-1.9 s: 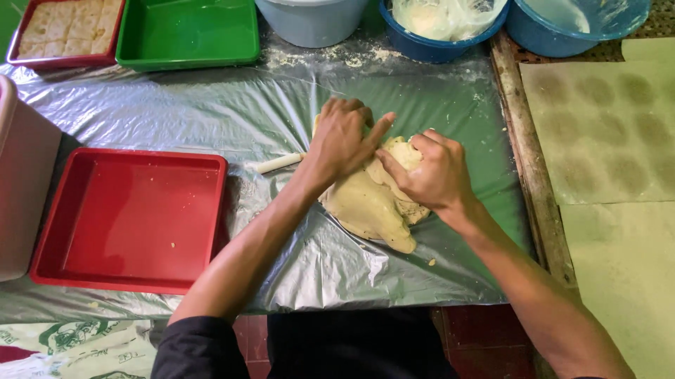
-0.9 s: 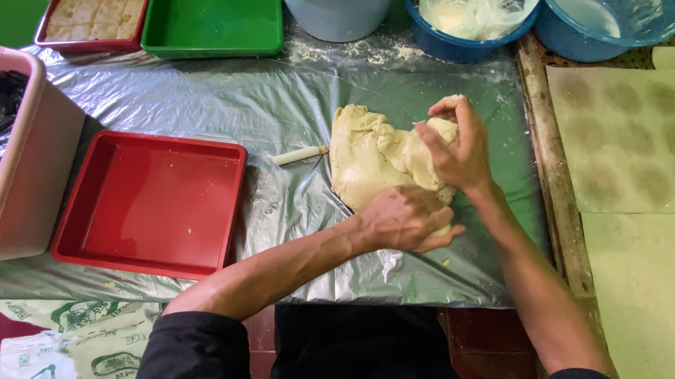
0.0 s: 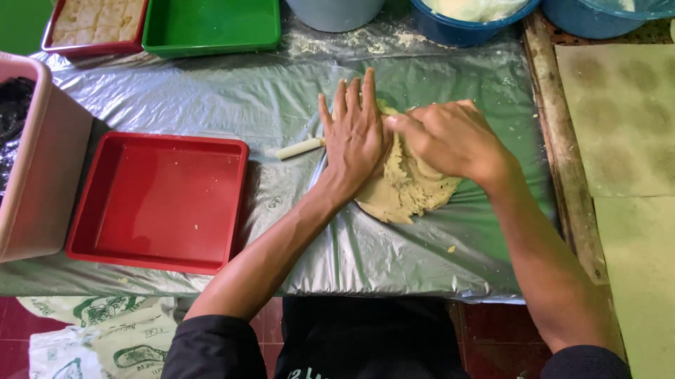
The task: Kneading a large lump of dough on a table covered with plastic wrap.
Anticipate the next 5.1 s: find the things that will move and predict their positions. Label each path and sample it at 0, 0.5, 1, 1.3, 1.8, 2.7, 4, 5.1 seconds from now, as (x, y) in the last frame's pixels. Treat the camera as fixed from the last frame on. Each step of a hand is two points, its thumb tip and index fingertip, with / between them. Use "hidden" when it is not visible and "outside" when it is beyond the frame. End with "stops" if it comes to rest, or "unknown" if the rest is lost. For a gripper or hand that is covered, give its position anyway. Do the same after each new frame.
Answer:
left hand: (381, 119)/(369, 73) (388, 90)/(374, 76) (448, 109)/(413, 131) (421, 122)/(396, 141) (418, 116)/(393, 143) (312, 61)/(339, 88) (299, 114)/(323, 132) (388, 104)/(385, 134)
right hand: (400, 127)/(421, 143) (383, 178)/(401, 122) (389, 155)/(405, 138) (397, 155)/(411, 149) (431, 162)/(425, 119) (340, 134)/(364, 111) (320, 140)/(346, 110) (382, 142)/(398, 158)

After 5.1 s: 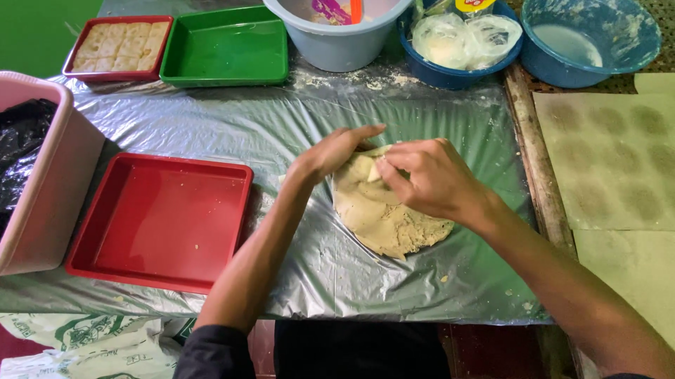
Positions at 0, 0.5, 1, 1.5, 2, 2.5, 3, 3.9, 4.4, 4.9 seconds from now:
large lump of dough: (392, 202) (394, 208) (398, 204) (406, 203) (405, 205) (416, 187) (451, 157) (442, 164) (438, 168) (441, 176)
left hand: (384, 134)/(381, 160) (435, 166)/(392, 177) (415, 168)/(390, 158) (421, 144)/(386, 117) (381, 182)/(346, 181) (404, 161)/(358, 148) (435, 118)/(394, 130) (419, 138)/(395, 120) (394, 127)/(399, 128) (451, 82)/(450, 85)
right hand: (379, 165)/(393, 181) (440, 167)/(439, 183) (402, 130)/(395, 154) (452, 146)/(463, 172) (431, 179)/(452, 181) (426, 165)/(464, 163) (475, 109)/(511, 110) (472, 104)/(482, 108) (399, 143)/(431, 116) (407, 133)/(416, 129)

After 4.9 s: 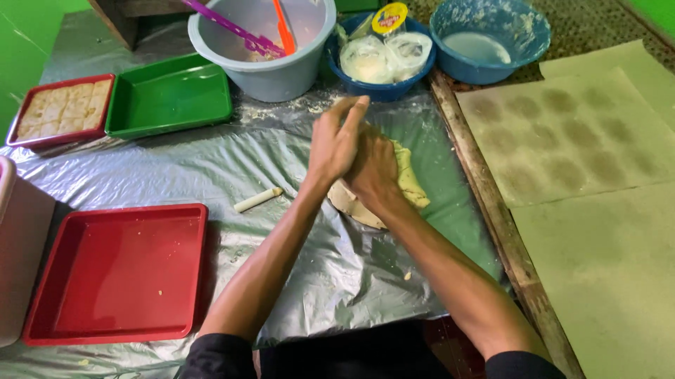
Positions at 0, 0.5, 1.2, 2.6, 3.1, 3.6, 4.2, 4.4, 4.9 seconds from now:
large lump of dough: (380, 181) (375, 184) (369, 187) (372, 182) (375, 175) (372, 176) (384, 168) (386, 163) (384, 160)
left hand: (362, 98)/(367, 100) (375, 92)/(378, 111) (375, 139)/(361, 148) (365, 135)/(353, 130) (358, 136)/(335, 127) (335, 135)/(321, 139) (360, 123)/(336, 122) (362, 127)/(338, 121) (365, 132)/(336, 116)
right hand: (345, 148)/(353, 143) (362, 174)/(363, 134) (385, 148)/(390, 144) (400, 150)/(407, 169) (402, 145)/(410, 168) (387, 143)/(406, 165) (407, 129)/(411, 152) (403, 129)/(414, 150) (413, 120)/(418, 143)

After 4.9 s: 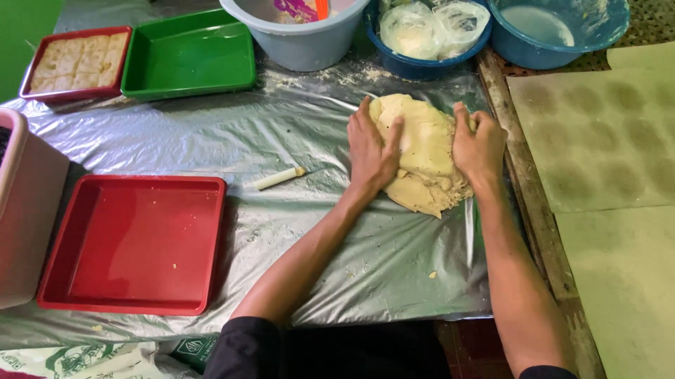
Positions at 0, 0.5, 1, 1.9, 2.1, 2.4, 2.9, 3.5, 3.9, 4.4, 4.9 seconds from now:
large lump of dough: (420, 153) (418, 161) (419, 165) (434, 163) (434, 160) (428, 159) (419, 159) (422, 161) (419, 160) (427, 164) (424, 162)
left hand: (404, 121)/(372, 98) (441, 108)/(440, 89) (454, 122)/(446, 114) (452, 122)/(426, 131) (445, 123)/(423, 131) (445, 121)/(423, 130) (444, 121)/(422, 130) (449, 120)/(432, 91) (449, 125)/(453, 116) (465, 134)/(448, 143) (457, 133)/(455, 121)
right hand: (459, 110)/(458, 136) (415, 159)/(440, 119) (422, 145)/(434, 142) (492, 126)/(489, 127) (479, 139)/(471, 127) (465, 153)/(466, 140) (469, 142)/(467, 135) (457, 123)/(448, 134) (450, 130)/(457, 144) (467, 128)/(458, 151) (513, 119)/(491, 136)

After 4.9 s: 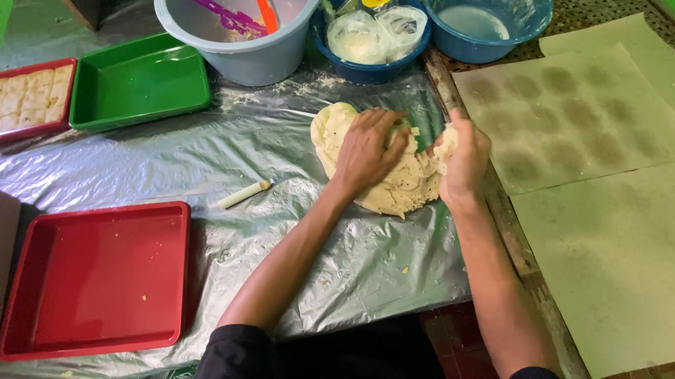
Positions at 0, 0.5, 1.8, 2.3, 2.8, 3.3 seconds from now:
large lump of dough: (378, 160) (354, 164) (354, 164) (354, 164) (354, 164) (351, 157)
small piece of dough: (447, 145) (357, 130) (398, 148) (362, 155) (322, 159) (297, 176)
left hand: (408, 130)/(405, 118) (342, 102)/(382, 82) (306, 122)/(369, 150) (342, 119)/(344, 100) (348, 151)/(348, 157) (313, 156)/(314, 189)
right hand: (456, 112)/(439, 129) (380, 134)/(366, 117) (374, 124)/(371, 142) (396, 116)/(360, 139) (356, 134)/(362, 109) (341, 128)/(366, 99)

